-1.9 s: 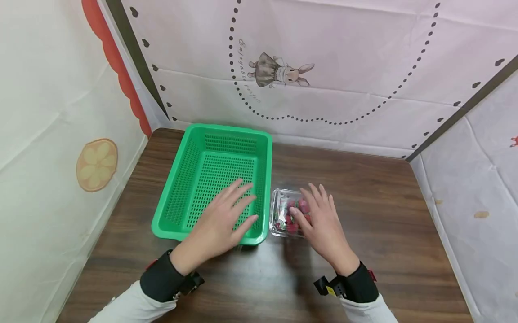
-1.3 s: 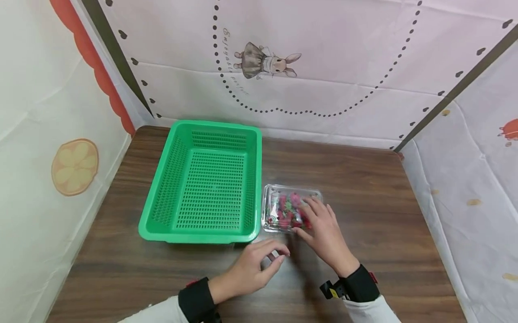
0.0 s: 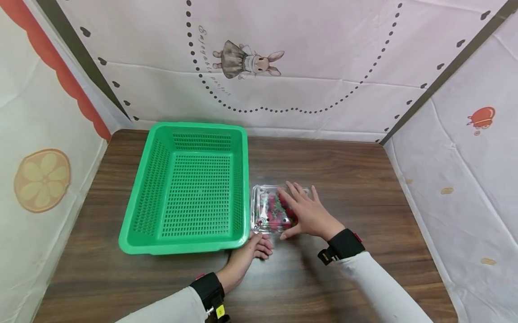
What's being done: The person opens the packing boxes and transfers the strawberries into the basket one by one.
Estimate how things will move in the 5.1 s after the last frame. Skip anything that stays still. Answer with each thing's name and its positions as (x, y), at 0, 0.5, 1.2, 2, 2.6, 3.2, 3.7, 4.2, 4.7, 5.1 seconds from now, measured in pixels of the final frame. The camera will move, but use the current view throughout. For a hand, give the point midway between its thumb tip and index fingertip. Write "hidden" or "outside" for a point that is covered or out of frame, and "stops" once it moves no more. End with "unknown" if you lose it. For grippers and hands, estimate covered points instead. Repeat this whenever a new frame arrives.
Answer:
clear plastic clamshell box: (280, 209) (277, 212) (278, 212) (277, 212) (277, 213) (276, 201) (275, 194) stops
right hand: (269, 211) (266, 211) (266, 210) (268, 202) (271, 196) (288, 166) (295, 162) (286, 176) (281, 189) (269, 189)

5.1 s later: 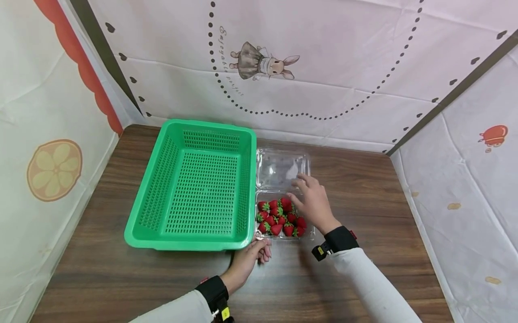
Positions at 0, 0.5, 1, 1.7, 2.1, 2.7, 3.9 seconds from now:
red strawberry: (286, 203) hidden hidden (285, 205) (284, 205) (277, 195) (200, 184)
left hand: (259, 240) (258, 238) (257, 239) (251, 259) (199, 217) (135, 195) (128, 199)
right hand: (279, 190) (265, 211) (269, 215) (267, 206) (266, 205) (264, 196) (189, 188)

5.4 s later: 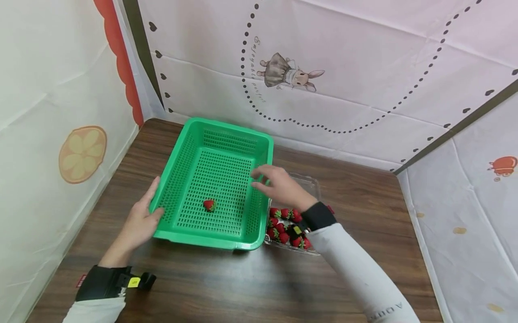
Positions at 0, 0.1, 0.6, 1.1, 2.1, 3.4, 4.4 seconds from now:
red strawberry: (297, 215) (297, 215) (297, 215) (297, 216) (298, 204) (243, 188) (226, 199)
left hand: (151, 189) (151, 189) (155, 193) (158, 198) stops
right hand: (241, 182) (253, 185) (282, 210) (282, 217) (282, 208) (230, 193) (216, 197)

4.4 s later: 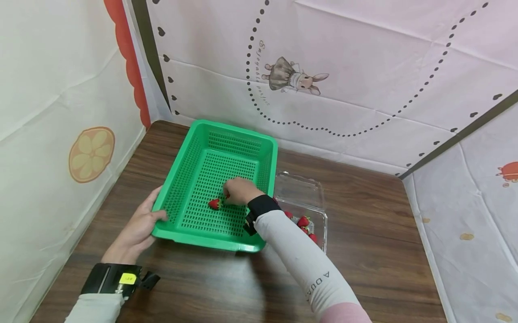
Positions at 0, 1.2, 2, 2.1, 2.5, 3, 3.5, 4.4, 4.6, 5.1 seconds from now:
red strawberry: (229, 200) (237, 207) stops
red strawberry: (295, 231) (295, 231) (295, 231) (295, 230) (296, 229) (298, 228) (297, 228) (297, 228) (298, 227) (301, 218)
right hand: (219, 198) (228, 190) (275, 216) (276, 219) (277, 225) (284, 229) (283, 231) (282, 231) (283, 231) (285, 222)

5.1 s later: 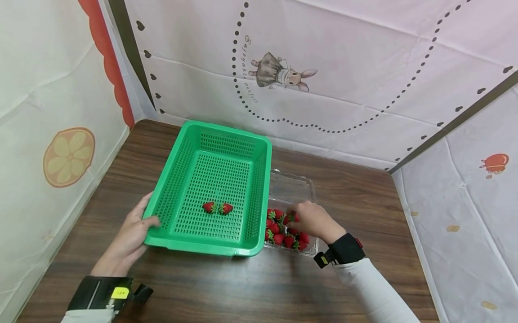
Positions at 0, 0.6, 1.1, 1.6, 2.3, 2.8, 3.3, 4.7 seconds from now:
red strawberry: (291, 217) (289, 200) (283, 196) (279, 194) (266, 196) (254, 198) (241, 196) (216, 194)
right hand: (276, 222) (274, 206) (268, 199) (265, 198) (255, 199) (241, 201) (229, 199) (201, 201)

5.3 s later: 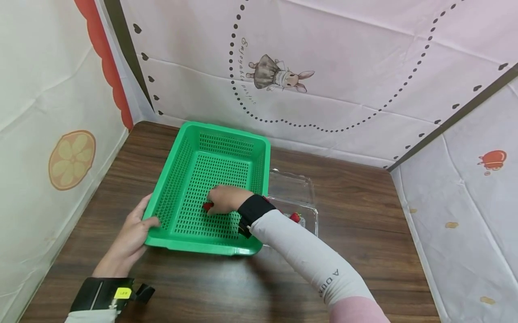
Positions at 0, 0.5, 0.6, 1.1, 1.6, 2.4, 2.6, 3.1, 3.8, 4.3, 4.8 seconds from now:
red strawberry: (275, 219) (275, 219) (275, 219) (275, 219) (275, 219) (275, 219) (275, 219) (276, 218) (276, 219) (279, 221) (275, 204)
right hand: (202, 211) (195, 211) (193, 206) (200, 199) (241, 198) (272, 222) (269, 227) (263, 232) (264, 234) (263, 227) (261, 208)

